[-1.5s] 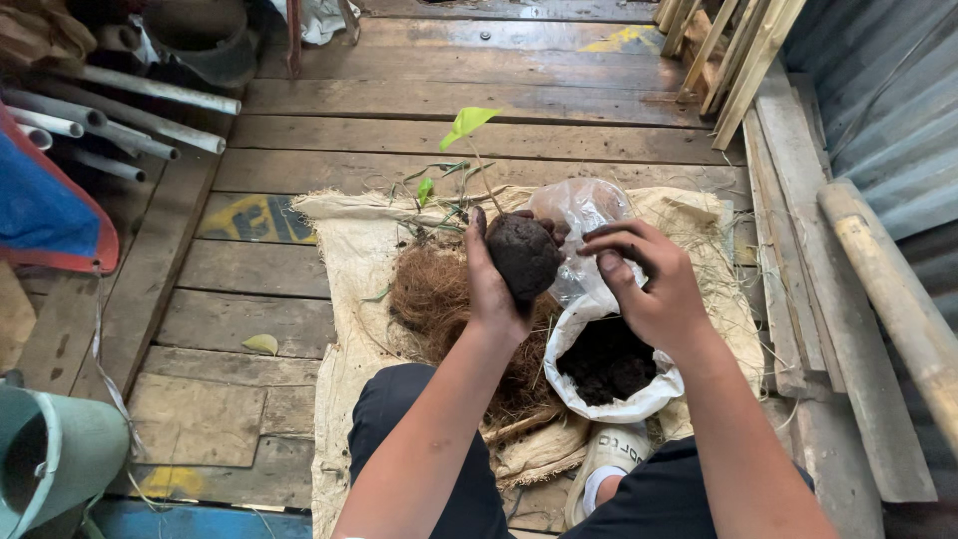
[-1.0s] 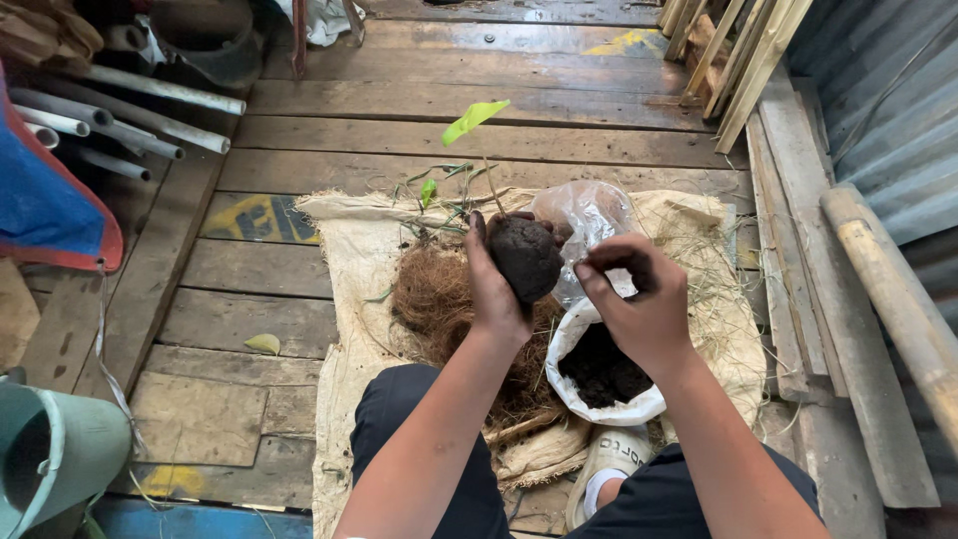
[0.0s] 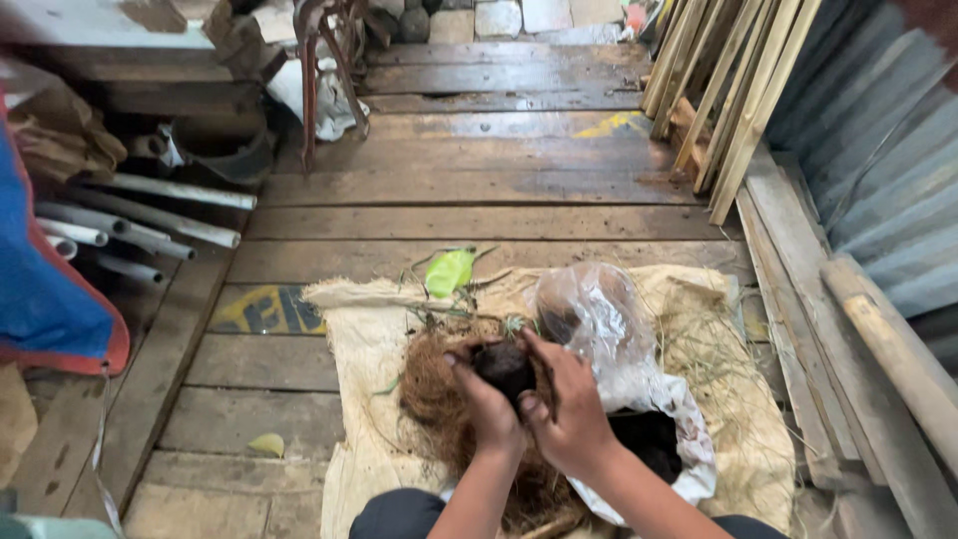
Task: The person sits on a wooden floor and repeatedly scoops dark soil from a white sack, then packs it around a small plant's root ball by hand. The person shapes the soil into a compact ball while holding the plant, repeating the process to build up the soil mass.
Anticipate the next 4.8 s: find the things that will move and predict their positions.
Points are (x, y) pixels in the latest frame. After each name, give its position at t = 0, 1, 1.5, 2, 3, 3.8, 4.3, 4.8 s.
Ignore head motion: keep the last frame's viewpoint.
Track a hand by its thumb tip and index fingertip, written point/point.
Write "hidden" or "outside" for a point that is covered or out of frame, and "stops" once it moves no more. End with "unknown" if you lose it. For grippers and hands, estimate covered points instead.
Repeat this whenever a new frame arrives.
dark soil ball with a green-leaved seedling: (504, 370) (562, 375) (705, 348) (760, 350) (671, 355) (575, 357) (611, 365) (645, 336)
left hand: (447, 360)/(488, 346) (479, 351)/(501, 313) (586, 367)/(616, 308) (710, 348)/(711, 323) (687, 344)/(670, 313) (485, 360)/(509, 262) (595, 418)/(582, 291) (590, 368)/(581, 282)
right hand: (522, 394)/(532, 331) (538, 393)/(554, 342) (675, 345)/(697, 317) (744, 334)/(758, 309) (737, 340)/(682, 295) (616, 339)/(564, 307) (636, 351)/(580, 308) (617, 343)/(628, 308)

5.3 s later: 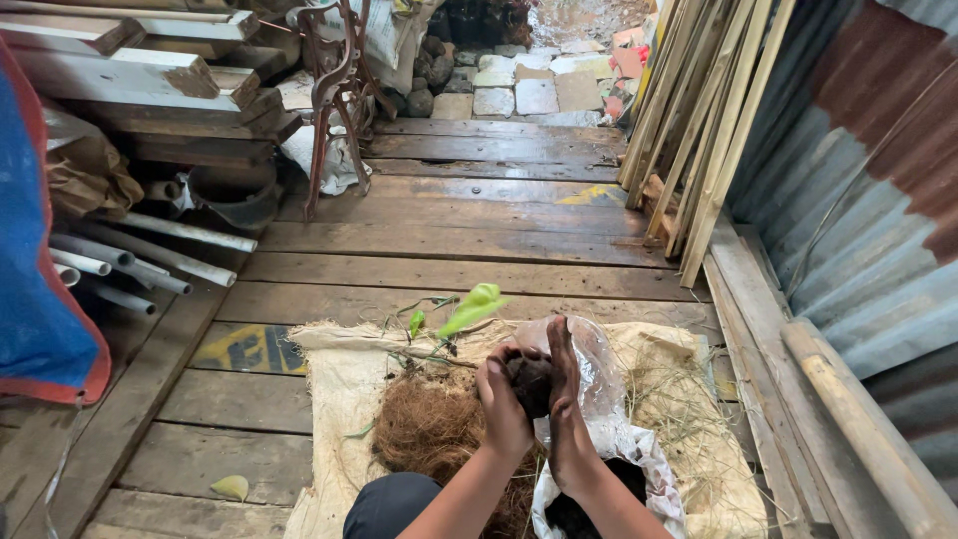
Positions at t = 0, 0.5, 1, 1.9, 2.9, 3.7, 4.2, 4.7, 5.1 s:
dark soil ball with a green-leaved seedling: (531, 385) (549, 405) (517, 399) (547, 384) (535, 397) (547, 367) (551, 401) (547, 394) (535, 394)
left hand: (488, 363)/(529, 358) (494, 364)/(526, 324) (408, 345)/(440, 311) (495, 377)/(554, 343) (467, 386)/(486, 318) (523, 359)/(545, 334) (505, 380)/(534, 330) (455, 362)/(498, 323) (471, 349)/(538, 326)
right hand: (572, 402)/(561, 324) (595, 392)/(570, 332) (529, 406)/(549, 340) (546, 386)/(563, 333) (572, 386)/(553, 333) (573, 386)/(561, 328) (597, 374)/(559, 328) (536, 395)/(538, 375) (544, 387)/(535, 360)

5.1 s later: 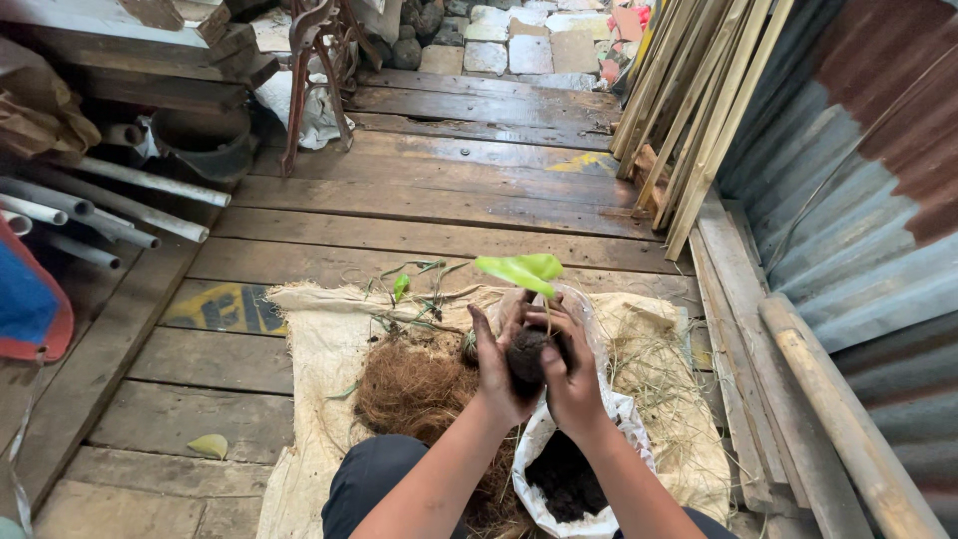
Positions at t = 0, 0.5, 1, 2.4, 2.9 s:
dark soil ball with a green-leaved seedling: (531, 355) (528, 365) (547, 335) (581, 325) (555, 360)
left hand: (466, 308)/(536, 287) (475, 304)/(549, 290) (554, 331)/(549, 310) (566, 341)/(555, 326) (512, 327)/(557, 309)
right hand: (543, 348)/(533, 322) (545, 361)/(545, 318) (599, 326)/(565, 291) (609, 316)/(586, 291) (546, 373)/(574, 319)

